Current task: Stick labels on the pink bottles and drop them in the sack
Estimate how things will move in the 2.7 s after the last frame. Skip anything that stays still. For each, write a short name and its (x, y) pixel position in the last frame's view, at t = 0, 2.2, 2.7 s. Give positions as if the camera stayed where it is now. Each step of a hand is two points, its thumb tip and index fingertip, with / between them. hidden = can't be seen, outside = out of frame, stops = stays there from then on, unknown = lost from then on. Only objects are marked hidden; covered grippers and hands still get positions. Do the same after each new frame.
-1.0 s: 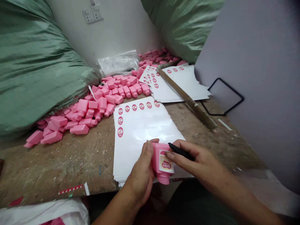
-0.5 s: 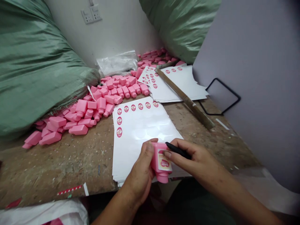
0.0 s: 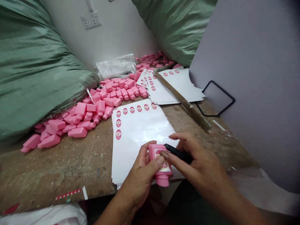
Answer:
black tweezers: (178, 154) hidden (217, 128)
white sheet with oval stickers: (141, 131) hidden (149, 150)
left hand: (163, 155)/(158, 144) (108, 156)/(117, 156) (125, 156)/(120, 141)

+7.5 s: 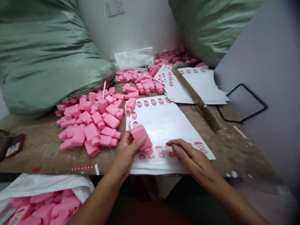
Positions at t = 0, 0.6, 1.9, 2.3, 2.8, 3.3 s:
pink bottle: (142, 139) (139, 138) (139, 139) (140, 139) (148, 150) (149, 150)
black tweezers: (170, 135) (166, 151) (164, 151) (168, 149) (174, 144) (173, 145)
pink and cream label: (151, 154) (151, 154) (151, 154) (160, 153) (153, 152) (153, 151)
left hand: (144, 137)/(140, 132) (142, 134)/(139, 130) (141, 132)/(139, 130) (144, 134)/(140, 131) (139, 132)/(148, 133) (149, 140)/(150, 137)
right hand: (172, 147)/(165, 149) (161, 148)/(161, 151) (158, 147)/(162, 151) (161, 143)/(171, 151) (157, 140)/(166, 150) (157, 141)/(166, 150)

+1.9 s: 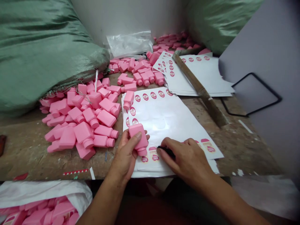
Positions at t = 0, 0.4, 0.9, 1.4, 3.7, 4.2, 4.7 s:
pink bottle: (138, 139) (140, 139) (150, 153) (151, 154) hidden hidden hidden
black tweezers: (167, 151) (172, 149) (181, 146) (180, 147) hidden hidden outside
pink and cream label: (154, 154) (163, 153) (155, 154) (155, 153) hidden hidden hidden
white woven sack: (45, 204) (45, 204) (45, 204) (45, 204) outside outside outside
left hand: (141, 132)/(138, 128) (145, 134)/(140, 129) (140, 133)/(149, 132) (151, 142)/(152, 137) outside (69, 210)/(70, 191) (52, 199)/(50, 191)
right hand: (160, 147)/(164, 150) (165, 143)/(176, 153) (160, 142)/(171, 152) (160, 142)/(170, 151) unknown

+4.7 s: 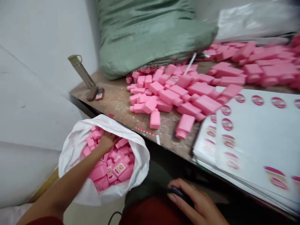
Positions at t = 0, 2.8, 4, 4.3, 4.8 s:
pink bottle: (185, 126) (185, 126) (238, 142) (241, 143) (243, 146)
black tweezers: (181, 194) (254, 213) (289, 178) stops
left hand: (118, 137)/(117, 132) (197, 132)/(185, 118) (279, 140)/(251, 129) (282, 139)/(255, 129) (279, 139)/(257, 131)
right hand: (171, 194)/(169, 195) (250, 204)/(228, 190) (280, 169)/(270, 168) (282, 171)/(273, 173) (276, 169)/(272, 173)

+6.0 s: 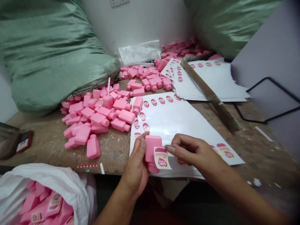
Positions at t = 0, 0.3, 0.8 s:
left hand: (144, 138)/(148, 133) (137, 139)/(150, 135) (157, 147)/(151, 136)

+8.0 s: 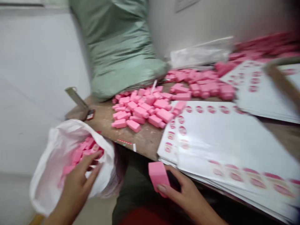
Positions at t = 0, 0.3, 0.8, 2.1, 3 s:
pink bottle: (159, 178) (199, 180) (164, 144) (179, 134) (176, 133)
black tweezers: (173, 181) hidden hidden (208, 146) hidden
left hand: (104, 164)/(104, 156) (209, 188)/(206, 169) (170, 140)/(168, 135) (183, 127)/(183, 126) (177, 126)/(179, 124)
right hand: (161, 184)/(157, 172) (203, 184)/(191, 164) unknown

